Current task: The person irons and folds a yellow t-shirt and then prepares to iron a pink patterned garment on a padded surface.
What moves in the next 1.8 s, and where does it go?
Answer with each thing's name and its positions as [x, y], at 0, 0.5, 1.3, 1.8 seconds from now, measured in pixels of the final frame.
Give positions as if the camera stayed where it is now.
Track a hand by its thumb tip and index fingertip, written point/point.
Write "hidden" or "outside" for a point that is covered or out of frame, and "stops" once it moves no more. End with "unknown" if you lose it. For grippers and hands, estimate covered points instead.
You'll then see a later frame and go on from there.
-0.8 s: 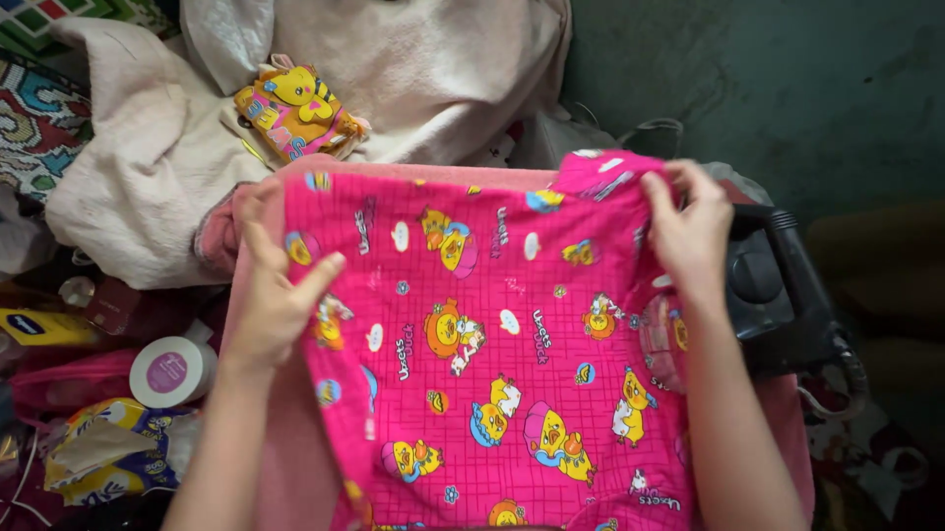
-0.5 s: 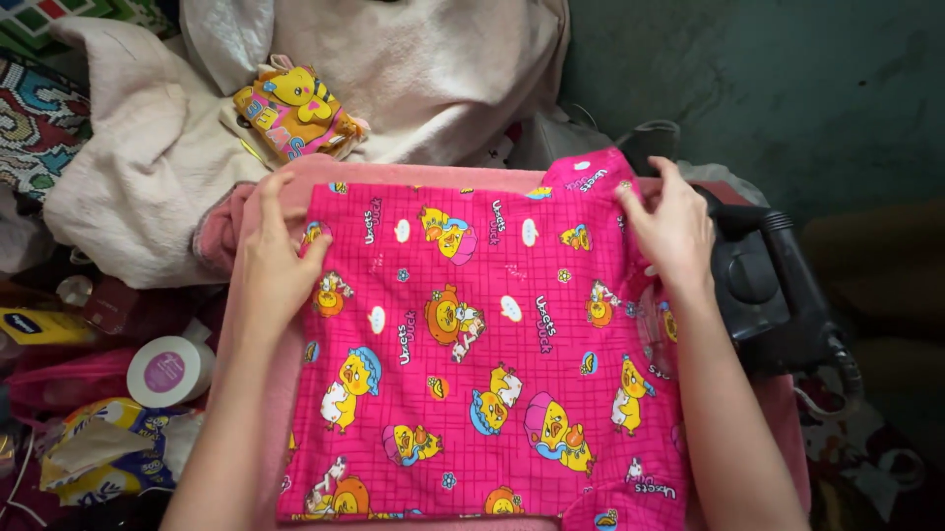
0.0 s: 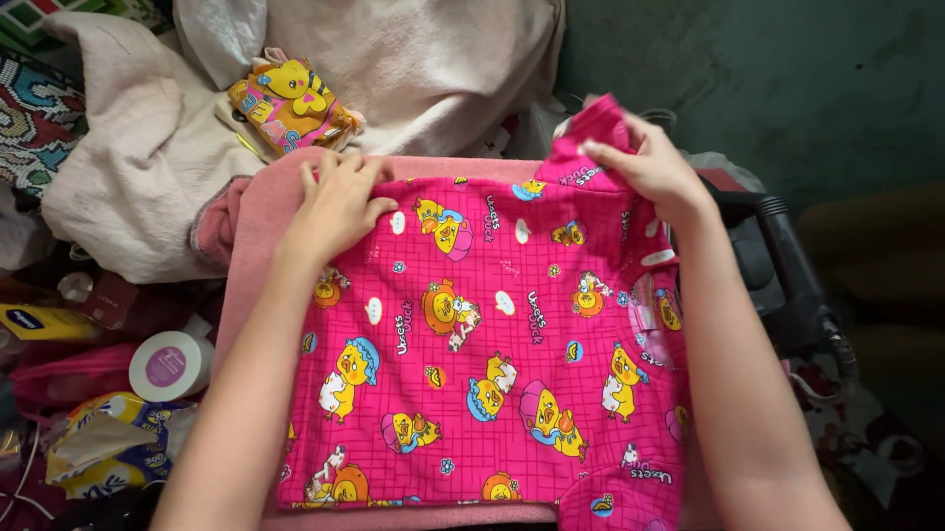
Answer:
left hand: [392, 202]/[384, 168] [517, 263]/[505, 224] [492, 295]/[470, 246] [355, 335]/[309, 298]
right hand: [588, 144]/[591, 125] [555, 236]/[556, 213] [509, 295]/[516, 242] [564, 334]/[573, 292]

